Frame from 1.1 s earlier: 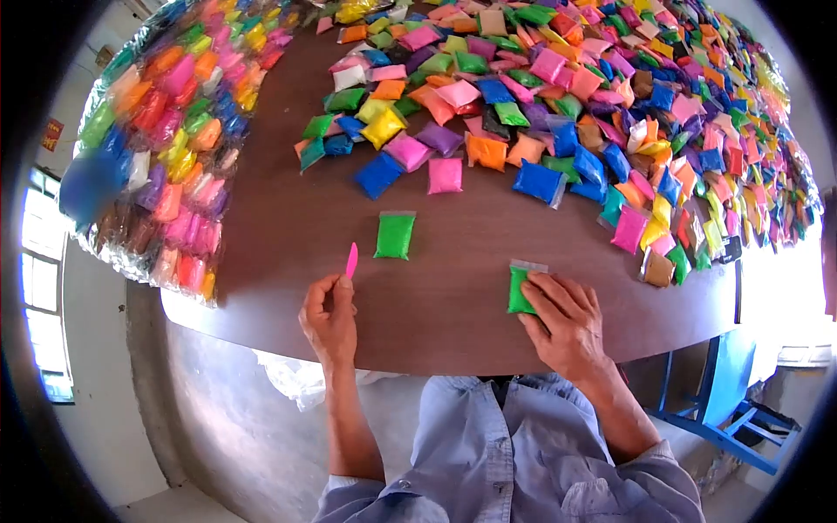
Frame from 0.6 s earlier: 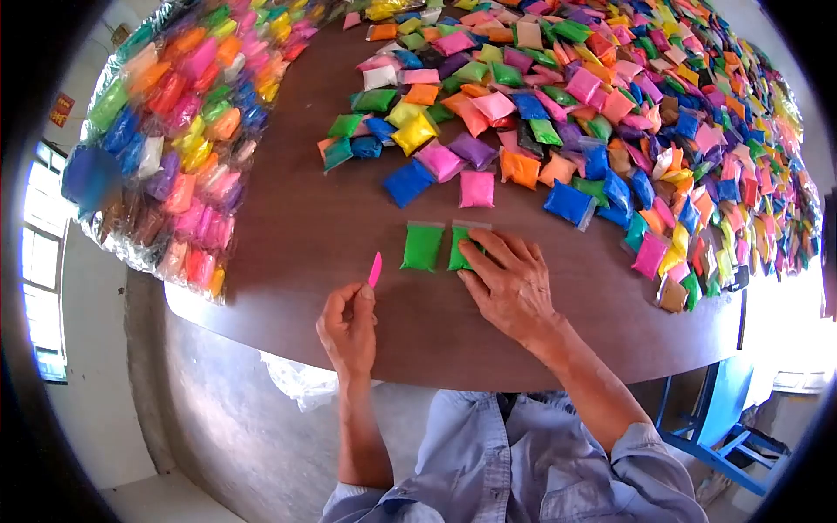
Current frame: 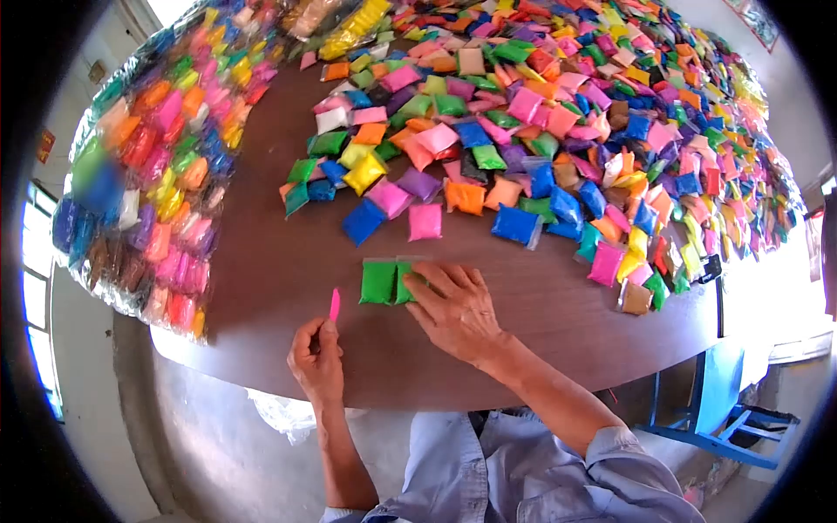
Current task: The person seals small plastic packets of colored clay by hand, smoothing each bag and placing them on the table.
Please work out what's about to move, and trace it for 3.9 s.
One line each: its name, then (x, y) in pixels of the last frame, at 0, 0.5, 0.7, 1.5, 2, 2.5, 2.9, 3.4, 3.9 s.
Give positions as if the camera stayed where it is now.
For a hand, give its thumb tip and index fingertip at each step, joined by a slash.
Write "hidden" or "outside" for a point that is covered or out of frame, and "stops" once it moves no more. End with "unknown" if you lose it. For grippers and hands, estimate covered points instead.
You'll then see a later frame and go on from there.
green clay packet: (538, 208) (538, 208) (538, 208) (572, 205) (525, 287) (512, 297) (491, 311) (491, 331) (498, 322)
left hand: (327, 323)/(328, 323) (328, 323)/(328, 323) (327, 322)/(329, 324) (328, 323)/(330, 326) (325, 321)/(325, 318) (334, 329)/(329, 327) (447, 342)/(435, 329) (481, 324)/(480, 320) (500, 319)/(489, 328)
right hand: (417, 307)/(412, 281) (544, 247)/(539, 226) (560, 226)/(550, 202) (587, 220)/(581, 212) (543, 296)/(526, 288) (517, 302)/(502, 293) (489, 322)/(486, 315) (501, 323)/(495, 312) (512, 311)/(507, 304)

